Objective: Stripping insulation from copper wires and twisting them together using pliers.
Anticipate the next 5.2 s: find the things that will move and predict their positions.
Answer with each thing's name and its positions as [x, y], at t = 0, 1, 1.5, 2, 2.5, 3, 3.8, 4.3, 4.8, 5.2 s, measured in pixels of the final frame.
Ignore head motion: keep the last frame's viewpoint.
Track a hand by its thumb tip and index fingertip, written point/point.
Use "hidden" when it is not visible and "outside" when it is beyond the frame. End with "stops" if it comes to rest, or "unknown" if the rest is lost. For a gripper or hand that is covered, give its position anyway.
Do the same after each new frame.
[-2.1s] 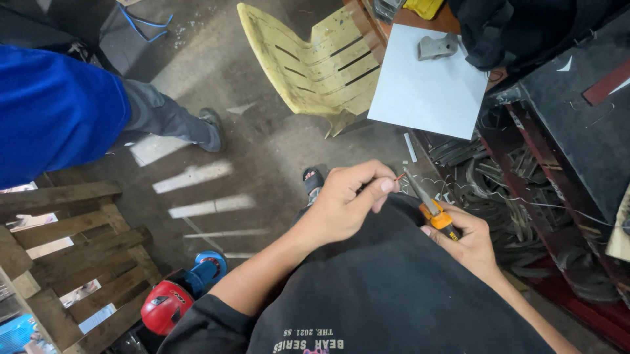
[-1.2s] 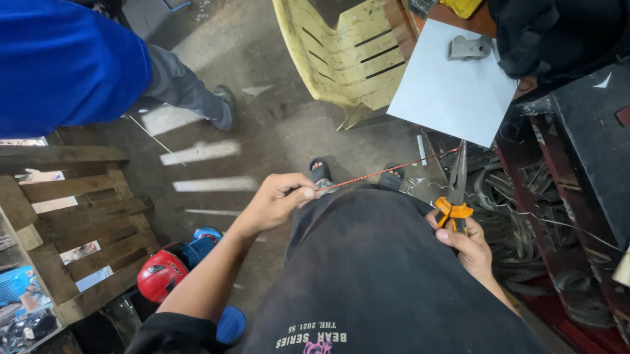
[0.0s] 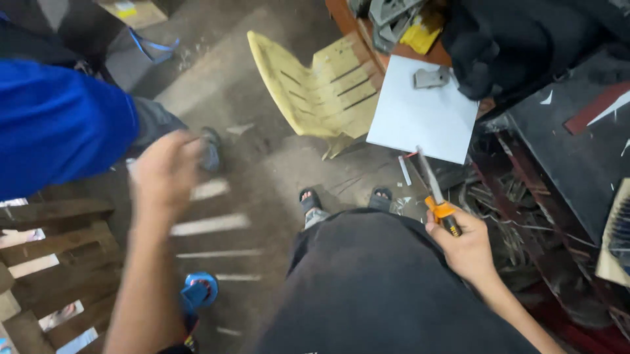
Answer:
orange-handled long-nose pliers: [438, 204] [570, 151] [593, 148] [593, 148] [593, 148] [593, 148] [593, 148] [593, 148] [593, 148] [586, 147]
thin copper wire: [340, 184] [419, 154] [375, 188] [335, 203] [340, 222] [353, 203] [404, 248] [405, 239] [420, 242] [409, 199]
left hand: [208, 151]/[212, 151] [408, 140]/[412, 151] [359, 122]/[366, 125] [302, 155]/[306, 156] [294, 188]/[303, 195] [311, 186]/[307, 162] [383, 251]/[377, 252] [376, 238]/[375, 246] [408, 243]/[404, 249] [393, 205]/[399, 210]
right hand: [426, 223]/[429, 218] [546, 164]/[568, 164] [419, 172]/[414, 174] [367, 221]/[352, 211] [384, 230]/[369, 219] [413, 222]/[407, 212] [424, 246]/[417, 247] [424, 242]/[420, 238] [438, 240]/[430, 240] [564, 158]/[602, 156]

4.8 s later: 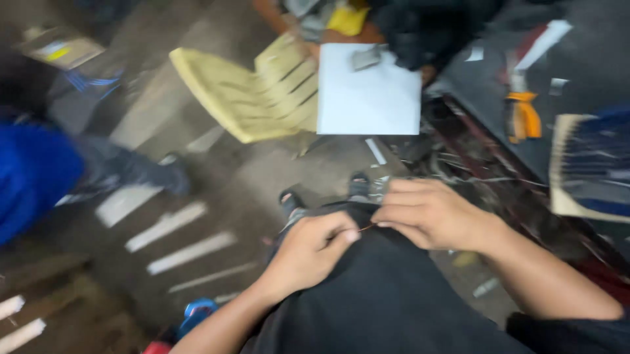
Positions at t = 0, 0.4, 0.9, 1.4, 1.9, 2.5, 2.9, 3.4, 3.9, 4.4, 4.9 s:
orange-handled long-nose pliers: [519, 96] [520, 95] [532, 117] [389, 203] [375, 197] [372, 190] [370, 192] [374, 193] [378, 189] [378, 158] [342, 162]
thin copper wire: [366, 227] [349, 187] [358, 164] [344, 156] [336, 161] [349, 159] [351, 150] [355, 150] [356, 148] [335, 144] [328, 116]
left hand: [356, 231]/[354, 237] [333, 197]/[343, 199] [342, 192]/[349, 197] [329, 180]/[328, 177] [326, 176]/[328, 180] [332, 170]/[336, 170] [326, 170]/[331, 170] [331, 170]/[338, 178] [334, 169]/[338, 175] [292, 191]/[304, 186] [326, 146]/[340, 135]
right hand: [379, 222]/[375, 222] [504, 109]/[537, 100] [512, 133]/[513, 129] [392, 220]/[388, 217] [379, 213]/[384, 214] [373, 206]/[380, 208] [370, 207]/[378, 211] [369, 204]/[379, 208] [373, 202]/[381, 199] [375, 175]/[379, 186] [352, 176]/[354, 175]

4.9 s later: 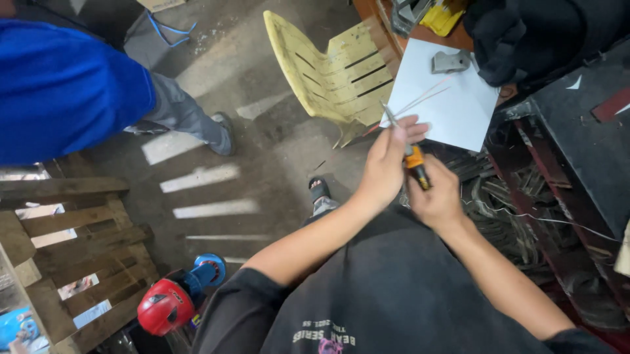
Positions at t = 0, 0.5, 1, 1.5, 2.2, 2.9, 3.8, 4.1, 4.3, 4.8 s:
orange-handled long-nose pliers: [411, 153] [405, 125] [399, 161] [403, 156] [406, 150] [405, 171] [402, 171] [401, 168] [405, 168] [424, 148]
thin copper wire: [408, 106] [419, 95] [440, 134] [437, 129] [406, 118] [386, 123] [388, 124] [382, 119] [387, 123] [391, 117]
left hand: [403, 133]/[418, 127] [394, 109]/[416, 115] [408, 136]/[418, 152] [411, 138]/[418, 156] [413, 134]/[427, 146] [414, 136]/[425, 134] [413, 138]/[425, 130] [414, 132]/[416, 134] [419, 133]/[428, 126] [430, 139]/[434, 134]
right hand: [410, 173]/[413, 172] [386, 177]/[402, 152] [493, 137]/[492, 139] [485, 119]/[506, 93] [456, 157]/[455, 141] [441, 149]/[440, 139] [442, 148]/[450, 141] [444, 147]/[449, 142] [448, 144]/[452, 138] [445, 138]/[450, 132]

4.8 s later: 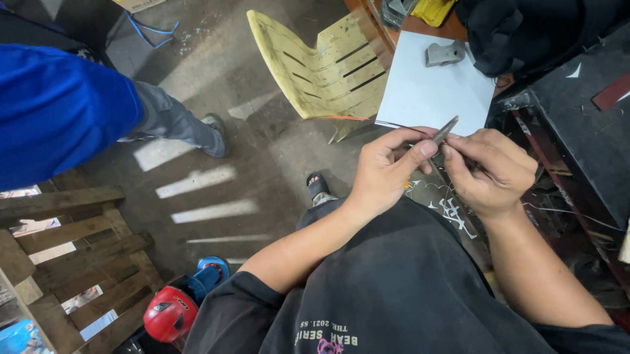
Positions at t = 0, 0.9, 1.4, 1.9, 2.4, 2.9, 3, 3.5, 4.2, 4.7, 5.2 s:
orange-handled long-nose pliers: [425, 155] [421, 169] [426, 172] [423, 168] [416, 179] [417, 181] [418, 182] [417, 184] [430, 187] [444, 173] [449, 178]
thin copper wire: [389, 124] [398, 122] [400, 130] [389, 133] [399, 119] [404, 128] [405, 129] [413, 128] [446, 130] [450, 124] [457, 128]
left hand: [431, 146]/[434, 140] [430, 151]/[439, 147] [434, 158]/[442, 160] [430, 155]/[437, 155] [431, 143]/[438, 137] [431, 152]/[436, 154] [432, 152]/[438, 153] [425, 172]/[434, 150] [419, 185]/[437, 160] [426, 175]/[431, 187] [432, 182]/[428, 197]
right hand: [446, 145]/[452, 138] [481, 155]/[462, 151] [454, 160]/[455, 156] [449, 150]/[447, 169] [452, 152]/[454, 139] [449, 147]/[452, 164] [451, 147]/[454, 167] [451, 151]/[450, 164] [471, 140]/[460, 157] [476, 137]/[466, 155] [490, 155]/[497, 146]

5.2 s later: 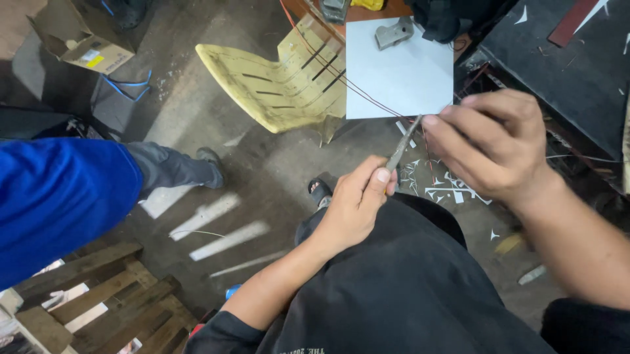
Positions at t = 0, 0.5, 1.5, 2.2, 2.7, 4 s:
orange-handled long-nose pliers: [392, 164] [393, 165] [434, 140] [581, 48] stops
thin copper wire: [392, 112] [390, 111] [583, 43] outside [537, 69] [526, 84]
left hand: [384, 170]/[390, 185] [383, 175]/[392, 187] [433, 157]/[443, 125] [619, 130]/outside [514, 84]/[531, 87] [486, 102]/[490, 119]
right hand: [429, 130]/[431, 120] [419, 133]/[424, 128] [620, 94]/[617, 102] outside outside outside/[614, 48]

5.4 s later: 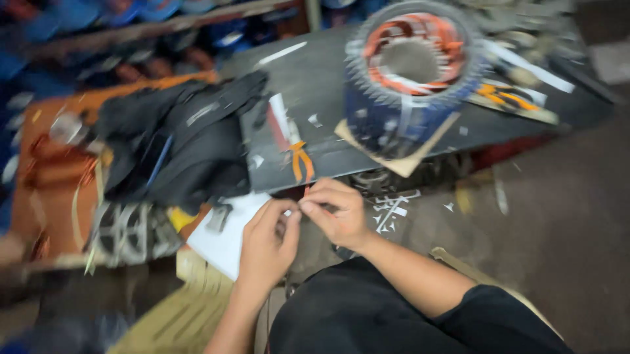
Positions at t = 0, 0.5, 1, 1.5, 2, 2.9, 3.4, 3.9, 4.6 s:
orange-handled long-nose pliers: [297, 148] [292, 149] [301, 158] [293, 231] [278, 256] [253, 264] [262, 276] [260, 284] [273, 289]
thin copper wire: [303, 197] [201, 239] [179, 273] [177, 272] [175, 289] [214, 276] [220, 291] [230, 295] [249, 296]
left hand: [295, 213]/[298, 212] [199, 246]/[202, 243] [175, 285]/[177, 280] [175, 278]/[176, 275] [170, 295]/[174, 293] [190, 300]/[195, 298] [192, 315]/[201, 316] [204, 319]/[209, 320] [202, 333]/[208, 326]
right hand: [302, 203]/[299, 204] [286, 177]/[294, 163] [311, 186]/[310, 182] [287, 275]/[286, 273] [279, 291]/[273, 283] [248, 279]/[236, 274] [250, 287]/[248, 282] [237, 304]/[248, 288] [250, 299]/[269, 293]

